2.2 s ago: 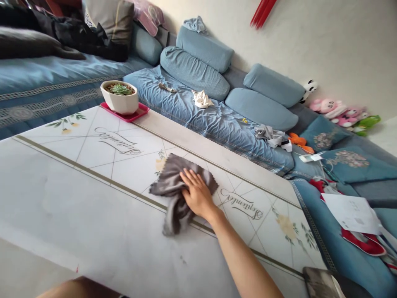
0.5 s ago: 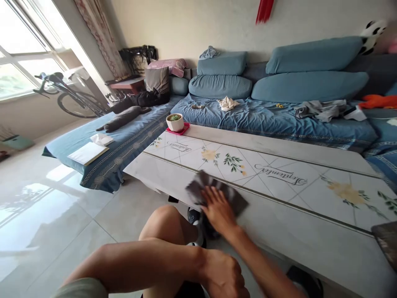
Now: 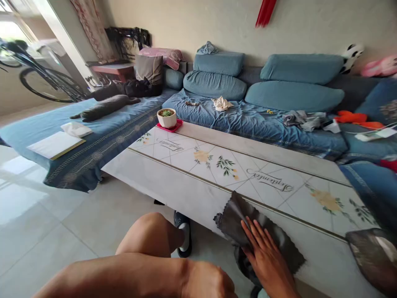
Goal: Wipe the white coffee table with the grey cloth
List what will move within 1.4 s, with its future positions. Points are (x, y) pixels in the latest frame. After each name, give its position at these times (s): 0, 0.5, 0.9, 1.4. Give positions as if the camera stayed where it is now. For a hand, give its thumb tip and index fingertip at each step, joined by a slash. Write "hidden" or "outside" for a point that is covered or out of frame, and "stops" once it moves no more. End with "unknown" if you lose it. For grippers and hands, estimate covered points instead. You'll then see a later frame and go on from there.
grey cloth: (256, 240) (248, 219) (242, 194) (296, 240)
left hand: outside outside/(224, 297) (256, 238)/(256, 231) (333, 268)/(336, 243)
right hand: (244, 241)/(241, 220) (244, 215)/(243, 199) (236, 196)/(239, 184) outside

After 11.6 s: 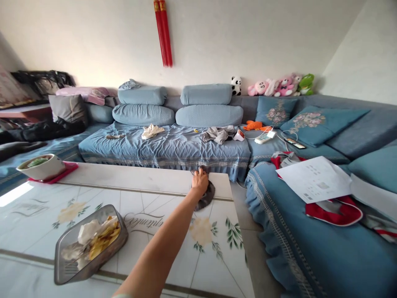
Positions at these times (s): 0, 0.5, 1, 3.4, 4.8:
grey cloth: hidden hidden (206, 229) (162, 206) (171, 196)
left hand: (203, 181)/(206, 179) (205, 182)/(208, 178) (193, 259)/(206, 235) unknown

